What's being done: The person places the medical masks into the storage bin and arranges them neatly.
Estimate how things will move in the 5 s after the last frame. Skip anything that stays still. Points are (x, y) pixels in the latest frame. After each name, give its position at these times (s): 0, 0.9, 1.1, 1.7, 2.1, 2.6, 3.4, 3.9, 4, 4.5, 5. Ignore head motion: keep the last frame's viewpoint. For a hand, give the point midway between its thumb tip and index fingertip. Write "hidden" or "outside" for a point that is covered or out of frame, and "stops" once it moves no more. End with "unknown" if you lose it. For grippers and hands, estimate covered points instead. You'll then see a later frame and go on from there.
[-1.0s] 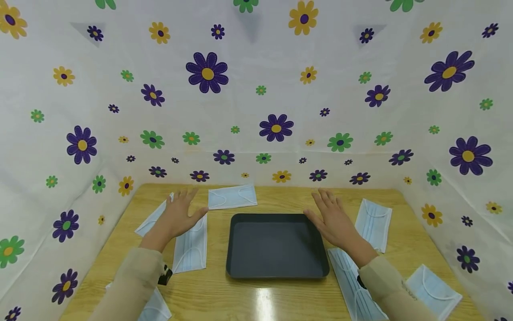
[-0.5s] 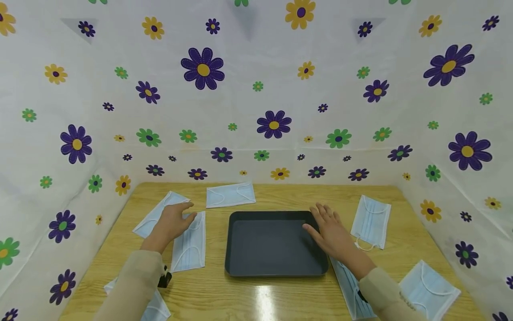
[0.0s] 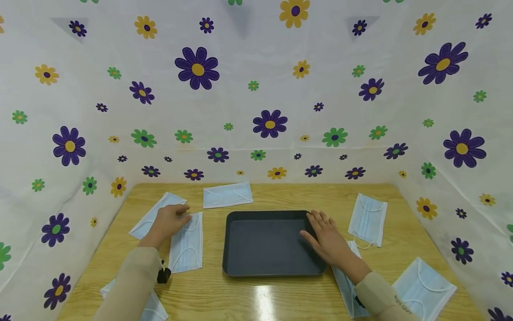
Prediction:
light blue medical mask: (187, 243) (193, 245) (191, 246) (187, 247) (186, 247) (186, 240) (192, 229) (206, 231) (211, 231) (227, 233) (235, 234)
left hand: (194, 210) (187, 220) (183, 221) (180, 222) (177, 223) (173, 218) (178, 211) (192, 212) (195, 212) (210, 214) (217, 216)

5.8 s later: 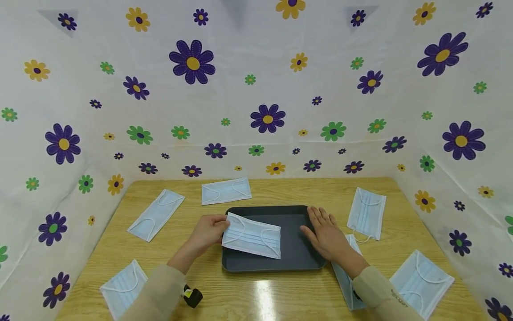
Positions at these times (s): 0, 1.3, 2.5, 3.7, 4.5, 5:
light blue medical mask: (252, 235) (268, 237) stops
left hand: (231, 219) (244, 226) (238, 221) (192, 227) (159, 238) (143, 243)

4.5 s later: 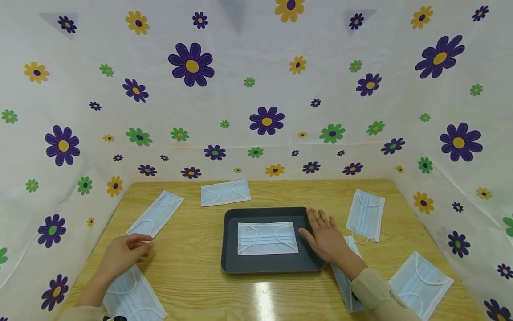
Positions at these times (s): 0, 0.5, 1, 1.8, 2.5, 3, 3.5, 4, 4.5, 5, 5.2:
light blue medical mask: (134, 296) (134, 296) (134, 296) (131, 299) (149, 283) (160, 271) (169, 263) (174, 252) (179, 244) (184, 238) (184, 237)
left hand: (158, 240) (142, 244) (138, 252) (141, 260) (137, 253) (143, 249) (150, 243) (156, 235) (159, 228) (164, 223) (165, 221)

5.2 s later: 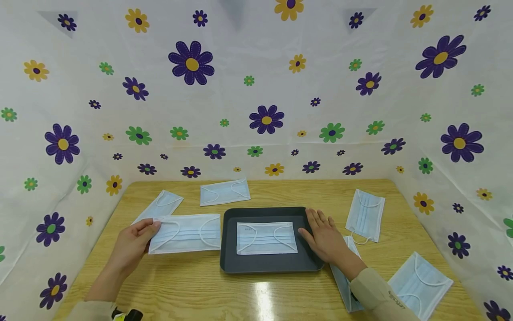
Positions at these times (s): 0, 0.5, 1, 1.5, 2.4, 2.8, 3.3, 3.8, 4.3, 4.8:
light blue medical mask: (185, 234) (186, 229) (185, 223) (198, 217) (240, 223) (252, 227) (262, 229) (267, 233) stops
left hand: (165, 220) (164, 216) (164, 212) (176, 208) (220, 211) (233, 213) (244, 214) (245, 217) stops

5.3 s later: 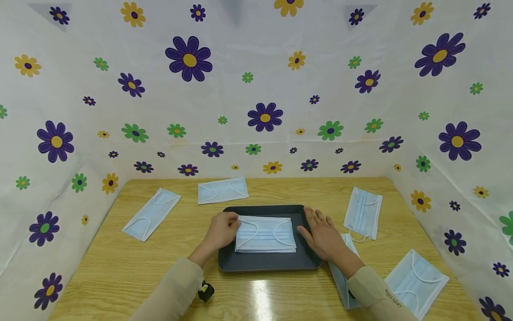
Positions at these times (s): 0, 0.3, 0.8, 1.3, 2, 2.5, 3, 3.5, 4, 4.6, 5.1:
light blue medical mask: (265, 233) (265, 233) (265, 233) (264, 234) (265, 234) (266, 235) (269, 236) (275, 237) (281, 239) (279, 236) (269, 234)
left hand: (243, 218) (242, 218) (243, 218) (242, 218) (243, 218) (241, 218) (243, 219) (250, 221) (255, 223) (254, 223) (244, 221)

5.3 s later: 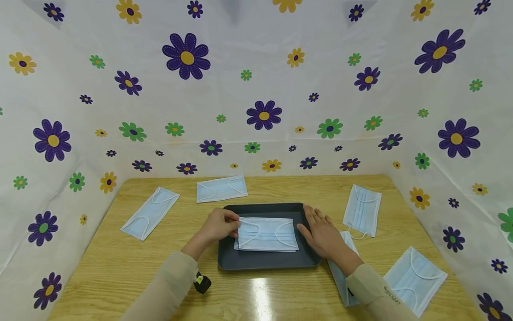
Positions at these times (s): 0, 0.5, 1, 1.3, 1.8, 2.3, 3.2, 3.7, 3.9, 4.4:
left hand: (242, 221) (241, 220) (240, 218) (241, 215) (254, 232) (255, 231) (181, 203) (143, 216) (140, 218) (143, 211)

